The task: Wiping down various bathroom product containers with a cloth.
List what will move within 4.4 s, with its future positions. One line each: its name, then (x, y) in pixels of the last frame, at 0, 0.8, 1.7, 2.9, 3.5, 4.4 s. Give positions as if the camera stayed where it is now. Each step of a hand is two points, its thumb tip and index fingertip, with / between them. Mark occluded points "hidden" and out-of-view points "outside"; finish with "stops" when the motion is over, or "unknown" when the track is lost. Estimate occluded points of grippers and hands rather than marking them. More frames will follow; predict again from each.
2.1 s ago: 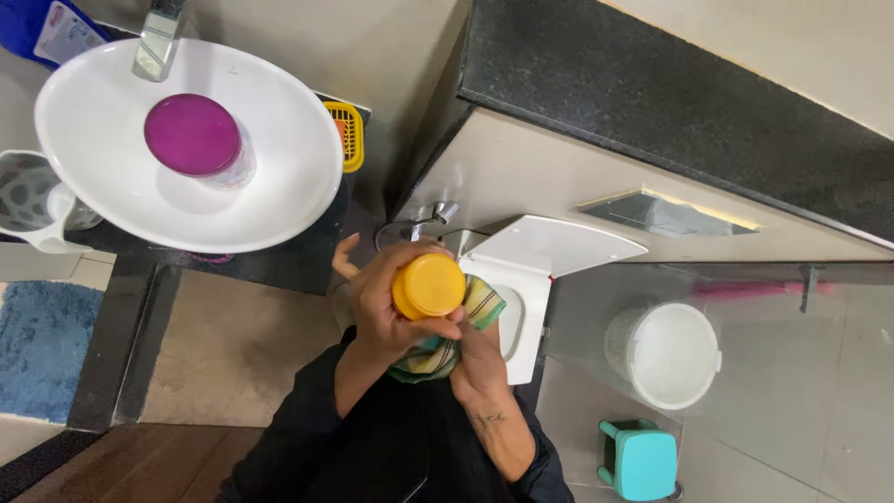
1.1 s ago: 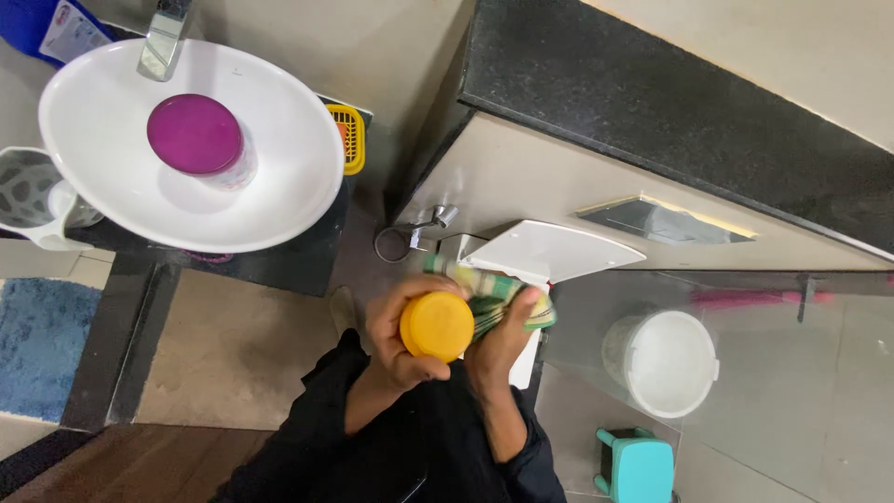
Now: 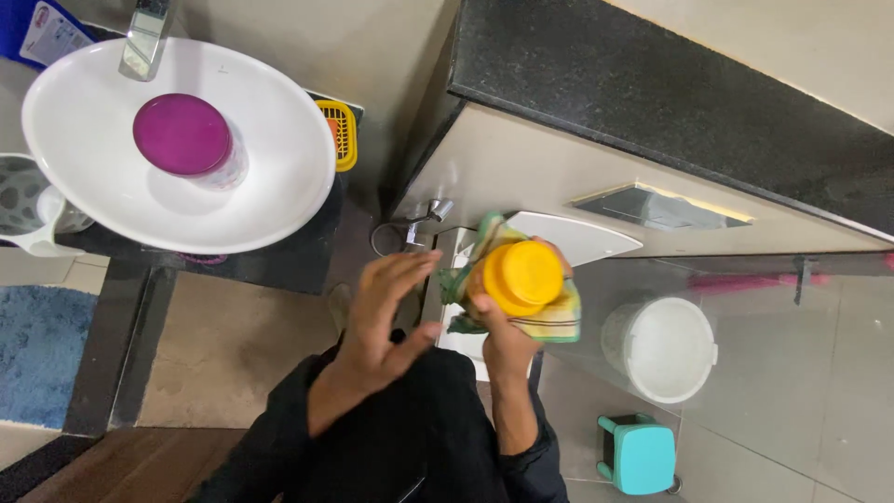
yellow plastic jar: (520, 278) (381, 243) (397, 246) (448, 263) (447, 242) (433, 278)
green and yellow checked cloth: (538, 313) (429, 277) (420, 309) (496, 293) (446, 293) (483, 312)
left hand: (442, 342)/(430, 268) (374, 266)/(372, 203) (397, 272)/(388, 213) (468, 315)/(432, 208) (436, 263)/(420, 209) (451, 314)/(425, 235)
right hand: (475, 299)/(541, 248) (367, 351)/(390, 289) (412, 316)/(451, 277) (453, 293)/(486, 244) (455, 302)/(464, 263) (482, 297)/(481, 282)

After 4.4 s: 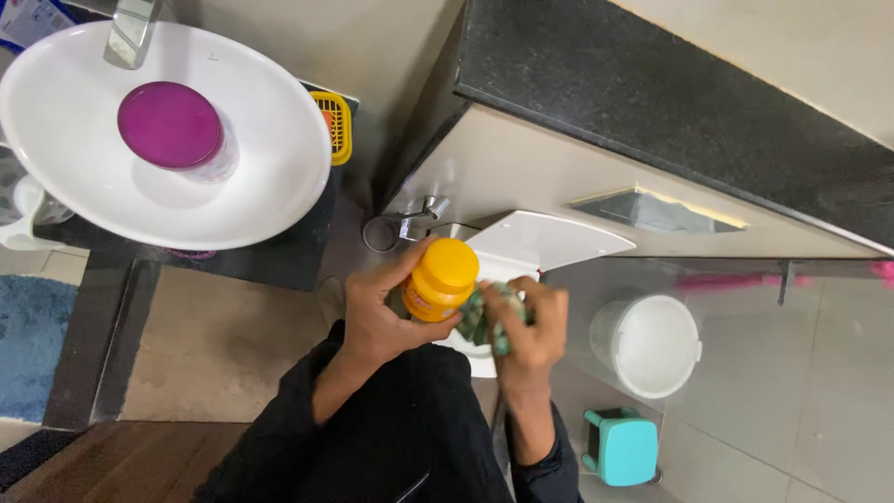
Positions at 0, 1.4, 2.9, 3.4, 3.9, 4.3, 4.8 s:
yellow plastic jar: (440, 279) (432, 272) (435, 277) (434, 264) (444, 275) (457, 297) (438, 275)
green and yellow checked cloth: (489, 314) (461, 310) (461, 292) (491, 303) (461, 323) (457, 347) (455, 328)
left hand: (457, 316)/(432, 236) (452, 302)/(423, 232) (455, 314)/(424, 239) (456, 314)/(432, 232) (447, 325)/(436, 227) (472, 342)/(454, 248) (455, 320)/(441, 232)
right hand: (487, 299)/(488, 284) (459, 306)/(460, 291) (441, 324)/(447, 307) (527, 306)/(559, 276) (408, 375)/(466, 310) (520, 298)/(482, 262) (492, 277)/(463, 266)

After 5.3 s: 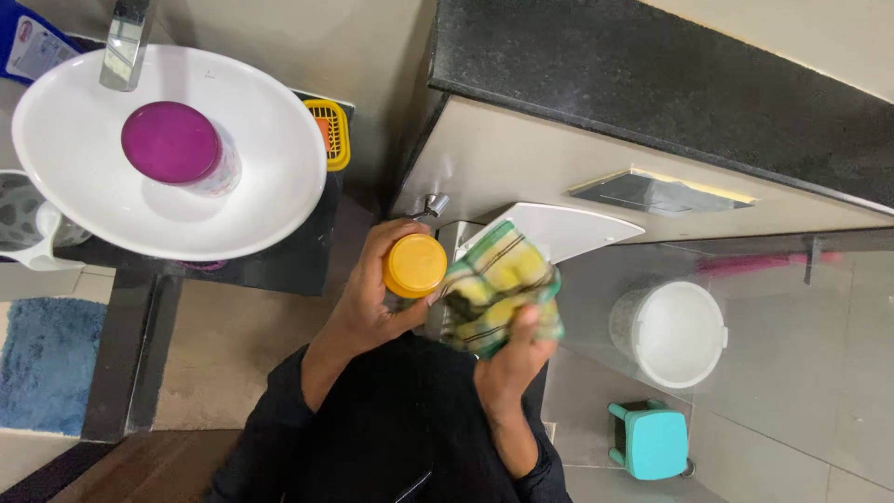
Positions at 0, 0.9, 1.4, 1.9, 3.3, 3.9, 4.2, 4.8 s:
yellow plastic jar: (413, 267) (402, 274) (410, 287) (393, 281) (452, 279) (436, 306) (439, 293) (479, 305)
green and yellow checked cloth: (499, 289) (462, 306) (444, 290) (425, 301) (461, 256) (447, 278) (469, 287) (460, 316)
left hand: (434, 294)/(411, 227) (432, 309)/(404, 241) (438, 324)/(409, 250) (417, 314)/(387, 249) (450, 295)/(445, 267) (438, 311)/(409, 244) (453, 323)/(403, 246) (487, 372)/(456, 270)
right hand: (535, 305)/(518, 292) (493, 293)/(479, 297) (397, 326)/(420, 246) (385, 344)/(419, 272) (425, 285)/(479, 247) (415, 334)/(430, 264) (425, 306)/(445, 262) (507, 311)/(478, 273)

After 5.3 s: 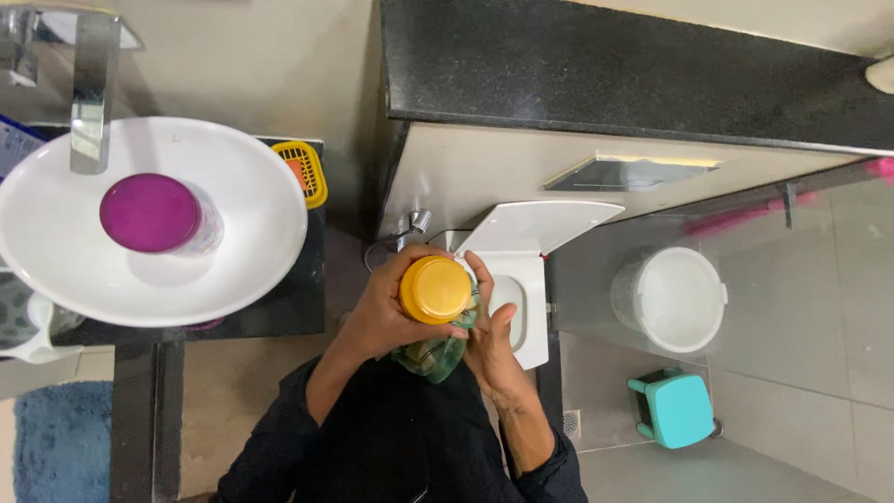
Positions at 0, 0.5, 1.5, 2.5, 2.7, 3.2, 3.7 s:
yellow plastic jar: (436, 291) (496, 289) (870, 124) (875, 99) (874, 97) (862, 104) (856, 103)
green and yellow checked cloth: (436, 349) (427, 315) (657, 123) (839, 155) (824, 155) (805, 162) (790, 166)
left hand: (463, 337)/(450, 261) (497, 323)/(484, 197) (658, 158)/(684, 166) (856, 105)/(866, 69) (842, 102)/(846, 74) (832, 105)/(840, 81) (828, 109)/(830, 86)
right hand: (525, 308)/(467, 256) (465, 318)/(498, 242) (836, 103)/(868, 125) (831, 106)/(891, 119) (837, 93)/(887, 123) (821, 105)/(890, 115) (816, 107)/(873, 124)

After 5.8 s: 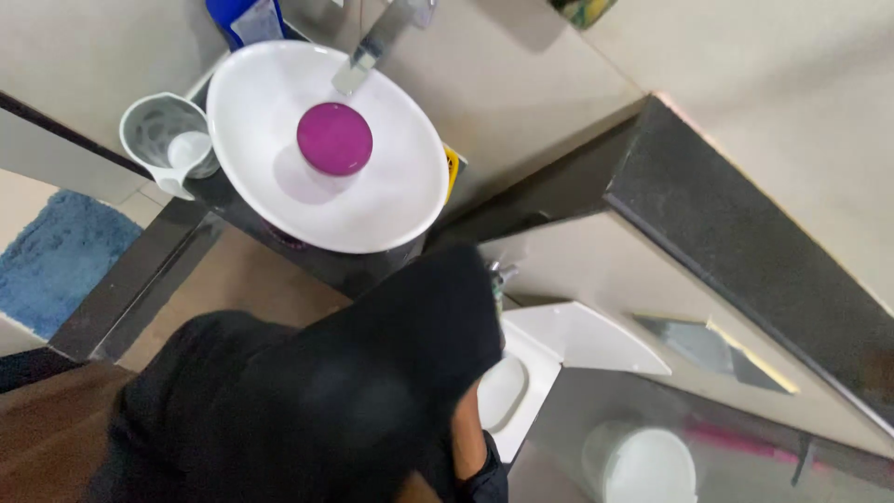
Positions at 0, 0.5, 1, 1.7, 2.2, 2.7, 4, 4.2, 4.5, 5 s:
green and yellow checked cloth: hidden (471, 316) (399, 285) (336, 275) (358, 275) (340, 240) (378, 295) (412, 283) (477, 354) (447, 377)
clear container with purple lid: (332, 141) (332, 141) (332, 141) (332, 141) (195, 29) (225, 126) (344, 244) (361, 267) (400, 269) (473, 320)
left hand: outside/(699, 491) (443, 303)/(445, 270) (361, 288)/(366, 285) (293, 214)/(230, 151) (300, 196)/(279, 127) (276, 233)/(269, 132) (361, 301)/(357, 211) (368, 333)/(376, 236) (410, 333)/(394, 235) (436, 320)/(409, 260)
right hand: (457, 298)/(461, 289) (466, 315)/(471, 304) (425, 278)/(422, 268) (384, 250)/(384, 252) (382, 276)/(404, 275) (358, 231)/(386, 212) (388, 317)/(383, 276) (421, 300)/(414, 266) (484, 359)/(473, 335) (432, 406)/(408, 376)

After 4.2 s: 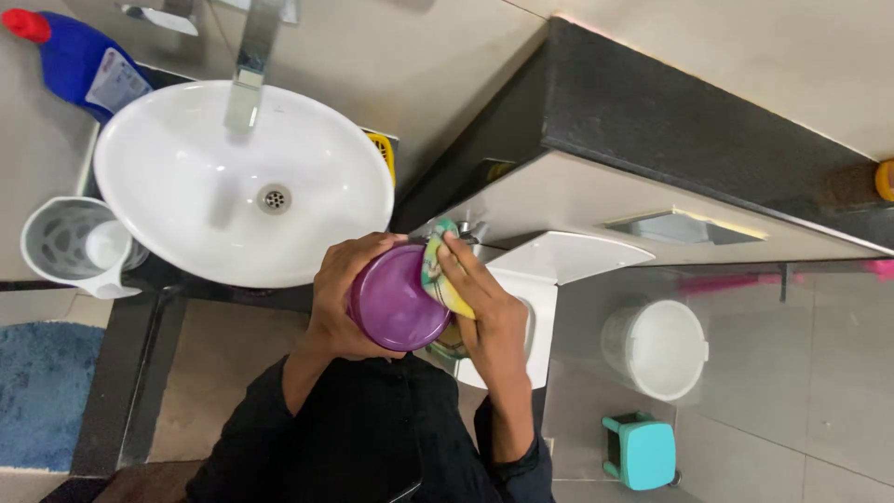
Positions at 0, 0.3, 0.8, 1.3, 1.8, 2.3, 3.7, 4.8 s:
green and yellow checked cloth: (444, 277) (544, 331) (517, 362) (556, 328) (552, 299) (542, 331) (513, 295) (497, 327)
clear container with purple lid: (400, 296) (423, 279) (455, 288) (495, 321) (483, 317) (468, 331) (464, 301) (466, 293)
left hand: (418, 347)/(391, 244) (461, 330)/(408, 232) (474, 299)/(420, 242) (540, 366)/(525, 278) (523, 365)/(507, 251) (507, 382)/(494, 260) (511, 338)/(501, 262) (491, 311)/(442, 237)
right hand: (458, 291)/(440, 259) (550, 333)/(535, 315) (513, 396)/(479, 378) (566, 359)/(535, 321) (560, 336)/(538, 294) (546, 354)/(518, 326) (506, 334)/(480, 312) (496, 383)/(457, 332)

